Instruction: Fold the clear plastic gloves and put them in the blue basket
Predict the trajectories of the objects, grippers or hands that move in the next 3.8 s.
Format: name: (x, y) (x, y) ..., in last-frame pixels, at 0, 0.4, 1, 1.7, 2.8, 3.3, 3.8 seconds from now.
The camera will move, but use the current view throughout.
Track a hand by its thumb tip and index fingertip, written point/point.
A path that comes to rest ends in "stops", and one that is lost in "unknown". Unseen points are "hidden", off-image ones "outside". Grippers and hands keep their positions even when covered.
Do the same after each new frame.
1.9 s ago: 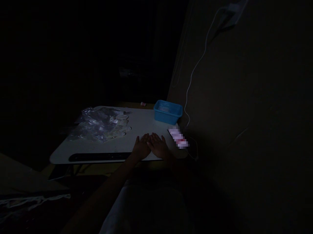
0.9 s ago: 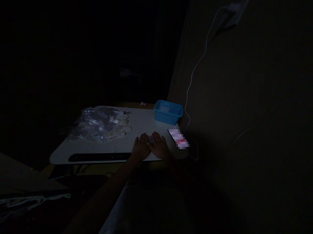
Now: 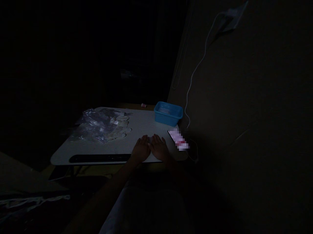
right hand: (149, 144)/(151, 137) (150, 145)/(152, 135) (150, 145)/(149, 138) (153, 151)/(151, 140) (155, 145)/(153, 145) (155, 137)/(151, 136) (155, 139)/(153, 135)

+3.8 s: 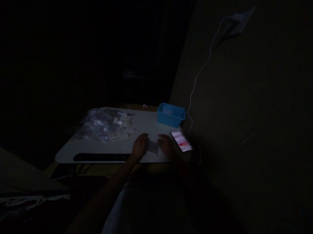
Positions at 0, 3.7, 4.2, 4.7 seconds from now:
clear plastic glove: (153, 146) hidden hidden (166, 110)

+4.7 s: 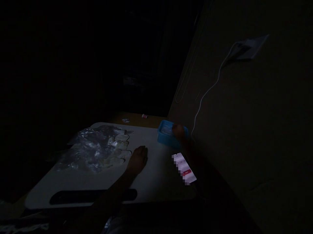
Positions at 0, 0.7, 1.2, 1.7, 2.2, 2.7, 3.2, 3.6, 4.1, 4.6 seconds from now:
clear plastic glove: hidden (94, 148) (98, 153) (135, 156) (150, 171) (148, 183) (150, 184) (149, 173) (152, 170) (154, 173)
left hand: (146, 156)/(148, 150) (103, 162)/(103, 161) (101, 138)/(102, 137) (138, 132)/(135, 133) (143, 165)/(143, 149) (138, 190)/(144, 175) (141, 180)/(145, 168) (136, 180)/(139, 160) (147, 180)/(147, 167) (149, 183)/(145, 169)

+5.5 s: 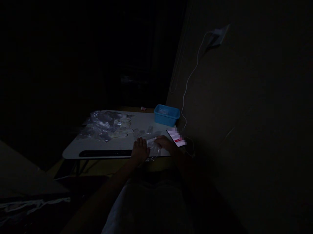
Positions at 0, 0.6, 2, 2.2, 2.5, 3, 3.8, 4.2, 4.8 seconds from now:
left hand: (149, 148)/(144, 140) (149, 147)/(145, 140) (144, 132)/(142, 133) (144, 129)/(142, 132) (140, 126)/(141, 125) (145, 140)/(146, 139) (150, 144)/(146, 137) stops
right hand: (153, 141)/(156, 143) (156, 139)/(160, 140) (152, 146)/(151, 140) (152, 145)/(150, 140) (152, 145)/(150, 140) (153, 145)/(151, 140) (154, 140)/(153, 134) (155, 133)/(155, 128) (147, 136)/(145, 132)

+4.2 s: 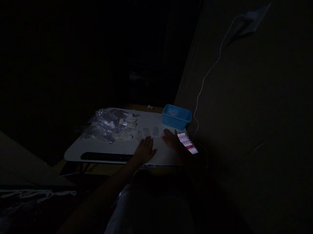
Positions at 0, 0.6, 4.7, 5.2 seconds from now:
left hand: (156, 149)/(153, 140) (156, 149)/(152, 140) (140, 141)/(141, 134) (135, 134)/(136, 136)
right hand: (162, 136)/(163, 131) (154, 139)/(152, 135) (164, 147)/(165, 140) (164, 147)/(165, 140)

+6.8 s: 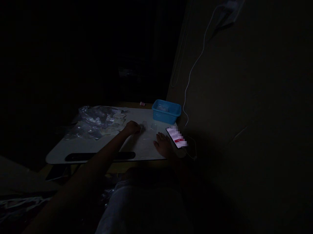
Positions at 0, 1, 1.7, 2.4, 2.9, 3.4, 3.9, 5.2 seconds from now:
left hand: (141, 129)/(139, 132) (134, 136)/(135, 136) (141, 133)/(138, 136) (133, 140)/(134, 135) stops
right hand: (154, 142)/(156, 135) (154, 141)/(156, 135) (154, 142)/(156, 135) (155, 141)/(156, 134) (146, 137)/(144, 131) (145, 138)/(144, 133) (146, 138)/(144, 134) (147, 137)/(147, 132)

